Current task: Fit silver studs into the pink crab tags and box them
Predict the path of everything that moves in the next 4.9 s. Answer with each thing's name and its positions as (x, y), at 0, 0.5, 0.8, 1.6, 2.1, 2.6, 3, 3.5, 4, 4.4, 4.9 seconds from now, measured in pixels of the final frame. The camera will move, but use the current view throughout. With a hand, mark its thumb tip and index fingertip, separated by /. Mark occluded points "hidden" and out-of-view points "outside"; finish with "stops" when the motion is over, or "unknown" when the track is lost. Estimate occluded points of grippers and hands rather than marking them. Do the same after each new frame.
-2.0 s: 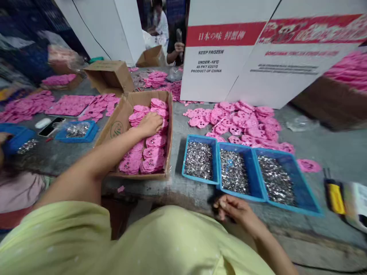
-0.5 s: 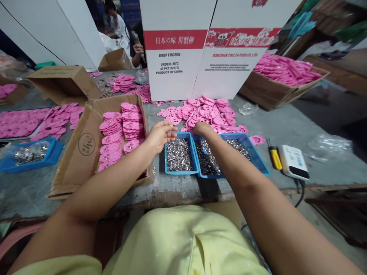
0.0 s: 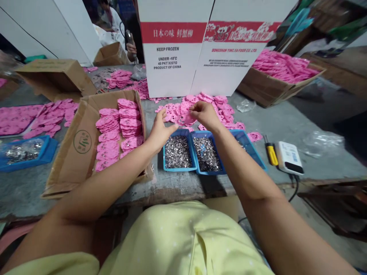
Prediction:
pink crab tag: (187, 116) (162, 123) (161, 123) (162, 123) (170, 125) (171, 125) (172, 125) (172, 128) (174, 128) (171, 121) (168, 122)
small silver stud: hidden hidden hidden (175, 133) (174, 131) (173, 132) (175, 132) (178, 132) (182, 135) stops
left hand: (175, 126)/(168, 111) (168, 123)/(169, 119) (166, 126)/(167, 118) (168, 130)/(169, 123) (184, 132)/(174, 128) (185, 134)/(175, 129) (183, 135)/(176, 129) (181, 136)/(178, 131) (186, 136)/(180, 133) (189, 133)/(177, 127) (180, 130)/(176, 129)
right hand: (191, 115)/(187, 112) (180, 146)/(179, 146) (177, 142)/(175, 141) (177, 137)/(175, 136) (175, 135)/(174, 133) (174, 135)/(172, 134) (174, 134)/(175, 133) (173, 131)/(179, 132) (182, 137)/(182, 137) (174, 130)/(179, 132) (182, 131)/(184, 136)

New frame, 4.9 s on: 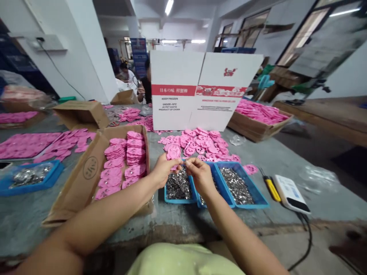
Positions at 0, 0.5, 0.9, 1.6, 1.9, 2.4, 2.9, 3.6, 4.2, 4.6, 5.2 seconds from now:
pink crab tag: (173, 153) (171, 153) (170, 158) (194, 167) (211, 182) (226, 225) (233, 234) (232, 228) (228, 226) (215, 212) (190, 215)
small silver stud: (184, 163) (184, 173) (187, 182) (207, 170) (226, 186) (236, 229) (239, 234) (238, 228) (233, 226) hidden hidden
left hand: (184, 160)/(180, 159) (180, 161)/(176, 158) (177, 157)/(175, 156) (198, 178)/(199, 155) (217, 200)/(218, 171) (240, 252)/(225, 210) (252, 265)/(231, 217) (249, 254)/(233, 216) (244, 251)/(230, 214) (223, 224)/(214, 191) (198, 227)/(189, 204)
right hand: (185, 161)/(187, 165) (182, 175)/(187, 178) (186, 184)/(190, 185) (206, 171)/(208, 177) (225, 188)/(226, 192) (238, 232)/(239, 238) (241, 235)/(244, 240) (240, 230)/(245, 236) (235, 225)/(238, 232) (233, 217)/(233, 218) (209, 196)/(207, 192)

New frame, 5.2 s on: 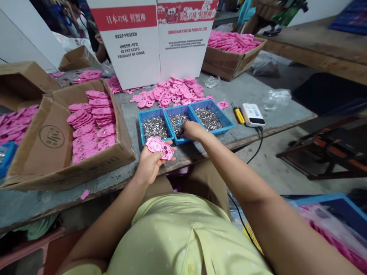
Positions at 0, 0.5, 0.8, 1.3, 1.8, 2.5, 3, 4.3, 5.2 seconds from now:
small silver stud: hidden hidden hidden (182, 129) (184, 126) (183, 127) (176, 133) (166, 148) (174, 144)
left hand: (166, 153)/(159, 141) (163, 156)/(161, 145) (164, 156)/(163, 146) (169, 156)/(166, 147) (169, 158)/(167, 146) (168, 157)/(167, 145) (171, 151)/(163, 145) (171, 151)/(159, 146) (176, 154)/(166, 140)
right hand: (183, 137)/(181, 135) (183, 139)/(180, 136) (184, 135)/(181, 136) (184, 130)/(182, 130) (186, 127)/(182, 127) (185, 128)/(183, 130) (175, 132)/(178, 136) (165, 146)/(171, 152) (174, 144)/(178, 148)

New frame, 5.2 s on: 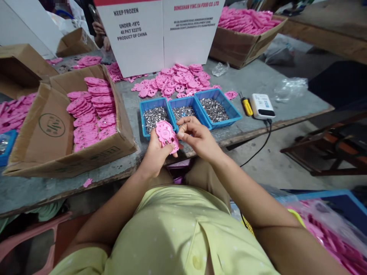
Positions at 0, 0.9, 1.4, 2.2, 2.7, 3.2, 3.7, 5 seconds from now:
pink crab tag: (167, 136) (173, 134) (175, 136) (173, 135) (171, 135) (171, 137) (172, 138) (172, 141)
left hand: (178, 145)/(168, 130) (185, 147)/(178, 123) (186, 149)/(183, 125) (184, 141)/(178, 128) (179, 144)/(175, 133) (180, 141)/(175, 132) (181, 143)/(175, 135) (181, 145)/(175, 136)
right hand: (176, 134)/(180, 138) (174, 137)/(181, 141) (177, 137)/(183, 141) (182, 124)/(183, 130) (214, 120)/(211, 120) (212, 118)/(208, 117) (211, 119)/(205, 118) (210, 115)/(209, 114)

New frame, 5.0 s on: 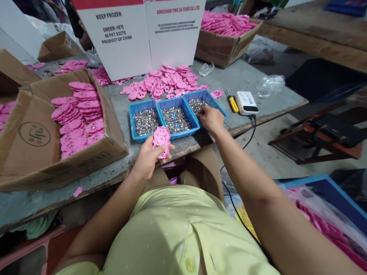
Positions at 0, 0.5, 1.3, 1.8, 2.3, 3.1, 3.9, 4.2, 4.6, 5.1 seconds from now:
pink crab tag: (162, 142) (161, 141) (156, 139) (162, 137) (164, 138) (166, 137) (165, 139) (164, 140) (163, 140) (161, 134)
small silver stud: hidden (193, 113) (166, 143) (169, 139) (169, 142) hidden hidden hidden hidden hidden
small silver stud: hidden hidden hidden hidden hidden hidden hidden hidden (199, 109) (172, 134)
left hand: (171, 145)/(165, 137) (171, 144)/(164, 136) (167, 145)/(157, 137) (160, 142)/(162, 126) (163, 142)/(164, 124) (165, 140)/(167, 128) (164, 141)/(166, 130) (165, 142)/(166, 131) (164, 141)/(165, 131) (163, 136)/(159, 121)
right hand: (199, 115)/(198, 114) (193, 115)/(191, 113) (168, 144)/(169, 145) (170, 141)/(172, 145) (171, 141)/(172, 145) (184, 120)/(185, 118) (204, 114)/(201, 111) (202, 114)/(200, 113) (197, 110)/(200, 113) (169, 134)/(178, 137)

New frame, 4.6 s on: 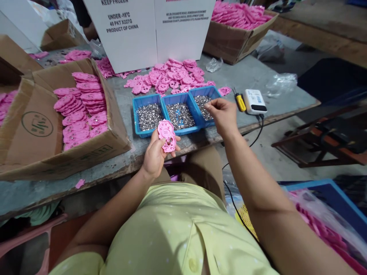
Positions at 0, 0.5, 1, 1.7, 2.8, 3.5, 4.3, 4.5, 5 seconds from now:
pink crab tag: (167, 136) (166, 129) (164, 130) (164, 131) (161, 135) (56, 98) (104, 119) (103, 119) (97, 116)
small silver stud: (205, 105) (177, 130) (173, 129) (173, 131) hidden hidden hidden hidden hidden
left hand: (168, 137)/(169, 127) (167, 131)/(163, 115) (174, 141)/(161, 115) (176, 143)/(163, 116) (168, 138)/(163, 126) (69, 103)/(67, 90) (99, 118)/(106, 113) (99, 119)/(105, 114) (93, 102)/(92, 101)
right hand: (203, 106)/(206, 109) (175, 129)/(183, 133) (172, 128)/(179, 135) (170, 129)/(178, 131) (175, 130)/(181, 130) (173, 154)/(181, 156) (174, 147)/(181, 150) stops

